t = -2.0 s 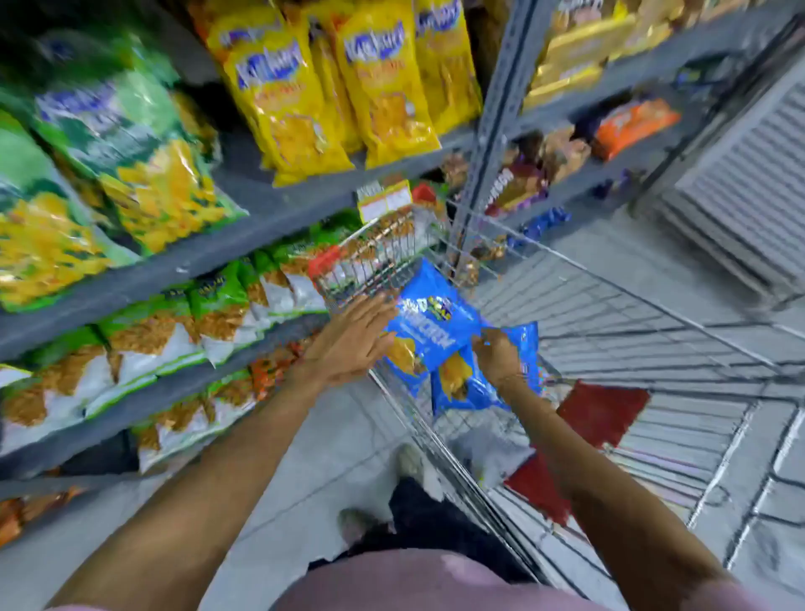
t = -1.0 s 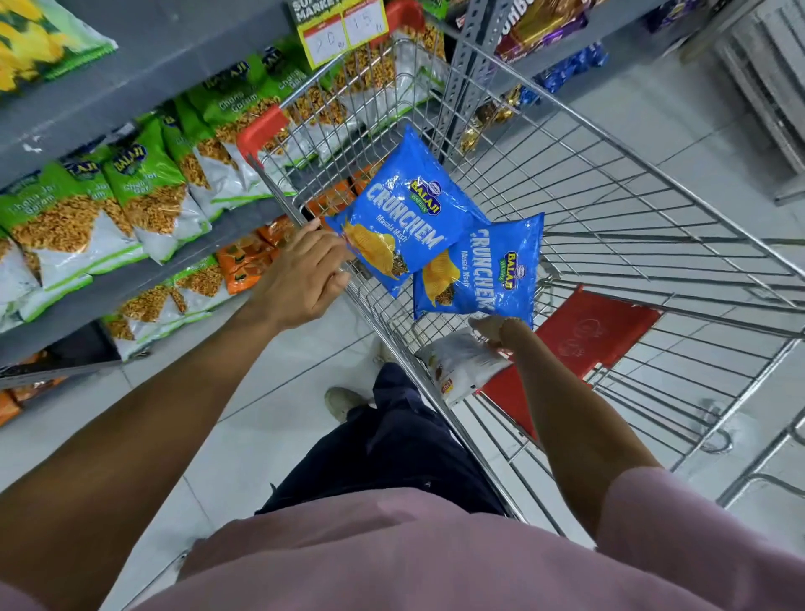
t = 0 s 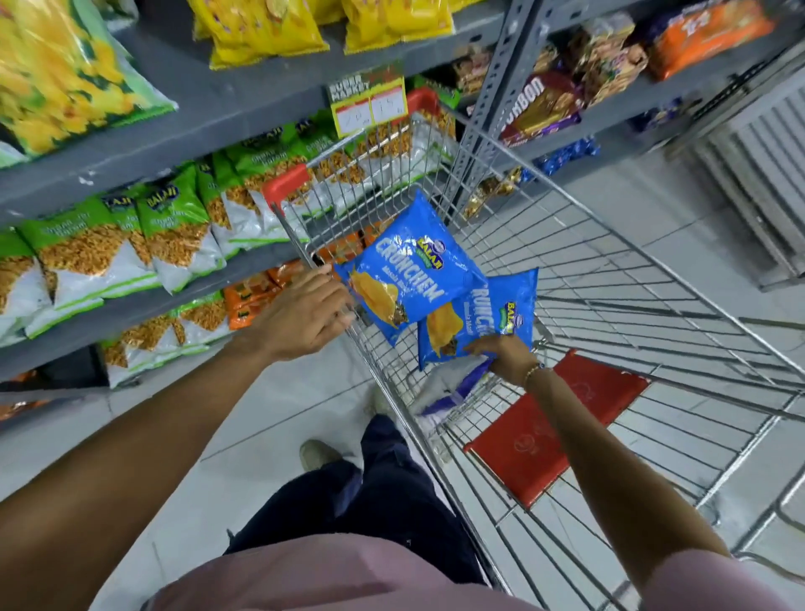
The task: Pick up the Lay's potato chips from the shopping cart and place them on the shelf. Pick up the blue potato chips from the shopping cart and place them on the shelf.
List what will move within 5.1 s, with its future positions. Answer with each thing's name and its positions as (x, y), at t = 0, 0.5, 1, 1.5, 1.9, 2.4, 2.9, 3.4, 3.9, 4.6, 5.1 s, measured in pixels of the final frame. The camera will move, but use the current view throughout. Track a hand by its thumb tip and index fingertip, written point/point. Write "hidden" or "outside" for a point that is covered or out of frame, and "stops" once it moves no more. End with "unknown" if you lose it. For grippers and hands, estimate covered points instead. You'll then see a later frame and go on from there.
dark blue Lay's chips bag: (453, 383) (364, 160) hidden hidden hidden hidden hidden hidden hidden hidden hidden
blue Balaji Crunchem chips bag: (407, 268) (407, 268) (407, 268) (407, 268) (407, 268) (407, 268) (407, 268) (414, 269) (426, 260) hidden hidden
left hand: (353, 311)/(343, 303) (91, 108)/(112, 76) unknown
right hand: (481, 367)/(471, 356) (416, 148)/(412, 168) unknown

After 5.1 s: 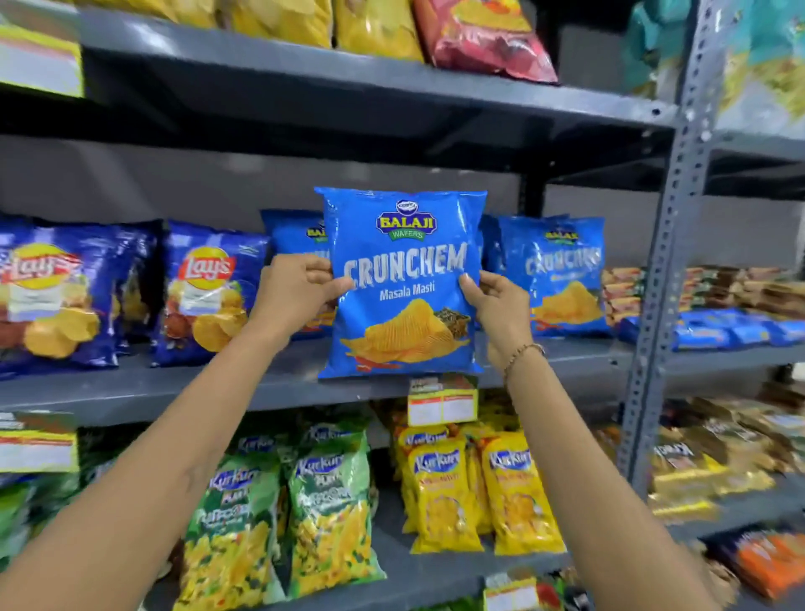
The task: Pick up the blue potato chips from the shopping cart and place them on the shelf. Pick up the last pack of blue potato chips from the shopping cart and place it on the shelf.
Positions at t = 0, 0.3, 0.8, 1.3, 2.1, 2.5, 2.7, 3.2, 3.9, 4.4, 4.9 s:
blue Balaji Crunchem chips bag: (402, 282) (359, 274) (355, 282) stops
blue Balaji Crunchem chips bag: outside outside outside outside outside outside outside outside (484, 312) (499, 270) (489, 281)
left hand: (354, 281)/(340, 271) (320, 272)/(309, 265) (321, 319)/(314, 300) outside outside outside outside outside (428, 298)/(417, 301) (459, 255)/(453, 265) (434, 280)/(430, 264)
right hand: (460, 276)/(465, 275) (410, 267)/(419, 267) (419, 307)/(420, 299) outside outside outside outside outside (535, 293)/(538, 301) (537, 252)/(542, 262) (533, 264)/(540, 262)

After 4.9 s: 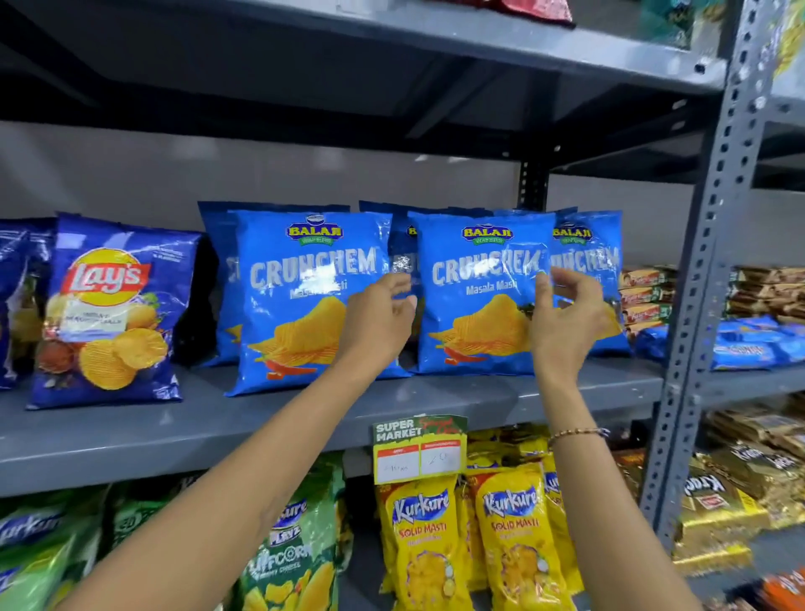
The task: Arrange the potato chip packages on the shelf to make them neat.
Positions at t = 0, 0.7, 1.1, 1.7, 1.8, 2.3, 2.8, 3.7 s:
dark blue Lay's chips bag: (111, 312) (117, 308) (77, 302) (69, 304) stops
blue Balaji Crunchem chips bag: (314, 300) (314, 300) (314, 300) (305, 297) (310, 297) (270, 285) stops
blue Balaji Crunchem chips bag: (484, 292) (484, 292) (484, 292) (484, 292) (484, 292) (484, 292) (484, 292) (446, 281)
left hand: (411, 294)/(407, 273) (76, 369)/(41, 347) (40, 372)/outside (259, 341)/(263, 345) (274, 344)/(276, 326) (230, 350)/(222, 334) (338, 343)/(339, 329) (415, 341)/(379, 320)
right hand: (542, 273)/(551, 270) (106, 377)/(155, 363) (66, 375)/(133, 348) (343, 316)/(376, 317) (345, 328)/(372, 337) (304, 332)/(347, 317) (451, 302)/(461, 289) (484, 337)/(503, 320)

